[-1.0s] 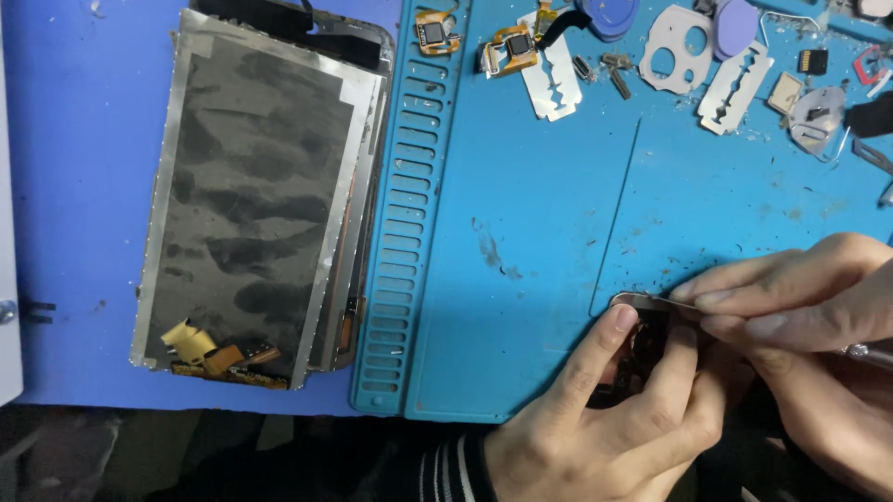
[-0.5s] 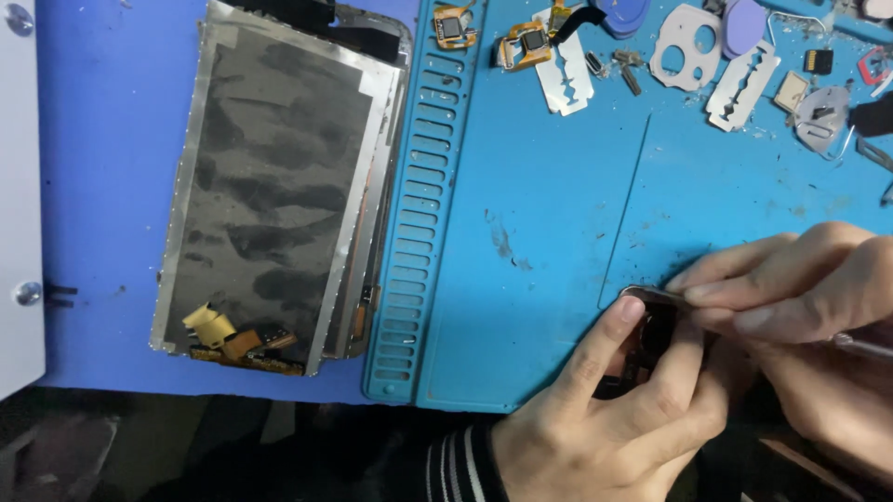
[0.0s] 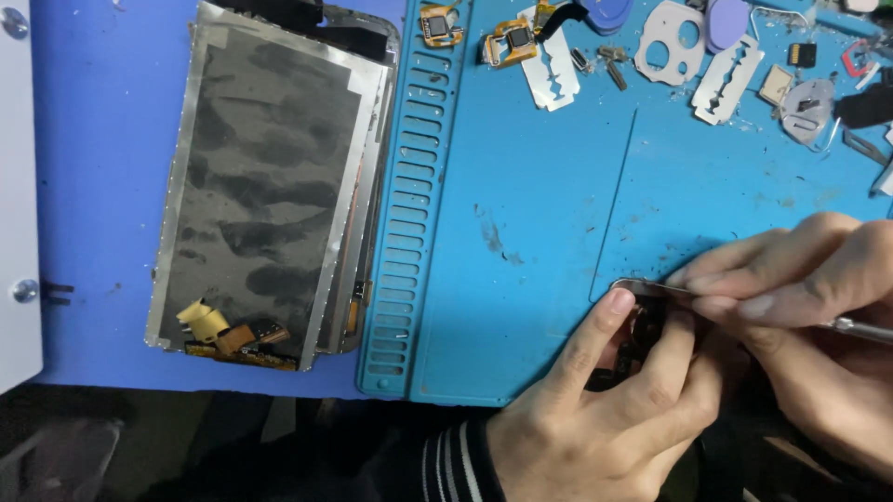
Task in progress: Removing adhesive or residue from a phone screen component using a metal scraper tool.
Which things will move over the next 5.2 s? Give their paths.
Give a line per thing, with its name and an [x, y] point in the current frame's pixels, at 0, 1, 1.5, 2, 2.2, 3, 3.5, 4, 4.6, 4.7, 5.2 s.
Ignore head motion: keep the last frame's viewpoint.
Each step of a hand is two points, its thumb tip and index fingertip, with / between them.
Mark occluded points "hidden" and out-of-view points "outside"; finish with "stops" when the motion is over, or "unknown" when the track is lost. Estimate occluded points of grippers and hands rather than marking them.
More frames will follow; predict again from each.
metal scraper tool: [784, 314] [791, 310] [789, 306] [809, 317] [791, 306] [798, 287] [824, 297] [797, 297] [783, 275] [784, 277] [792, 275]
left hand: [686, 380]/[712, 354] [691, 384]/[722, 348] [696, 379]/[729, 343] [695, 381]/[732, 349] [694, 381]/[730, 352] [698, 382]/[734, 350] [707, 362]/[737, 330] [700, 355]/[736, 333] [703, 357]/[728, 332] stops
right hand: [717, 309]/[772, 299] [712, 309]/[767, 289] [717, 305]/[773, 293] [734, 319]/[782, 304] [710, 306]/[762, 306] [707, 295]/[762, 290] [795, 290]/[786, 281] [752, 303]/[767, 293] [723, 285]/[764, 292] [729, 280]/[770, 263] [721, 286]/[740, 293]

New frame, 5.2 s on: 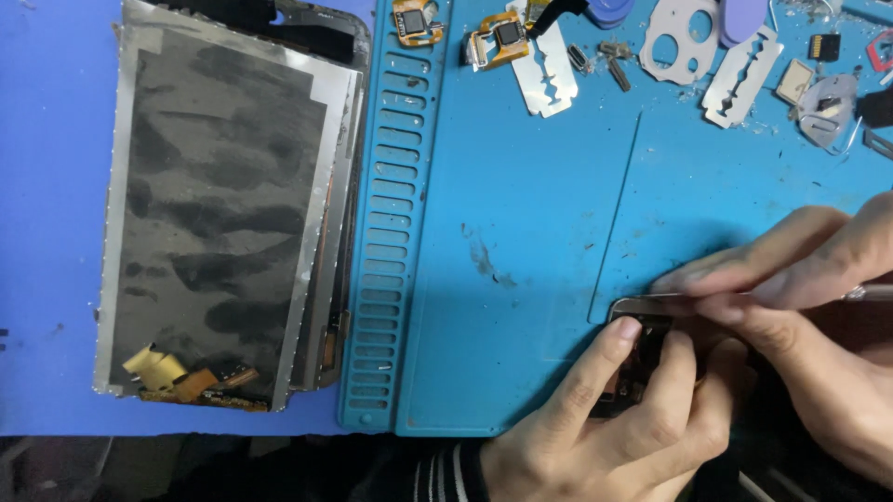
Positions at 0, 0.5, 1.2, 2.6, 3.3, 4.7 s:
metal scraper tool: [801, 294] [788, 305] [800, 302] [813, 317] [804, 321] [818, 318]
left hand: [700, 379]/[725, 355] [697, 378]/[728, 360] [697, 383]/[721, 363] [700, 394]/[730, 373] [706, 403]/[740, 374] [699, 399]/[740, 377]
right hand: [723, 304]/[745, 312] [726, 307]/[756, 297] [726, 305]/[749, 306] [743, 326]/[791, 321] [725, 330]/[794, 312] [747, 326]/[796, 305]

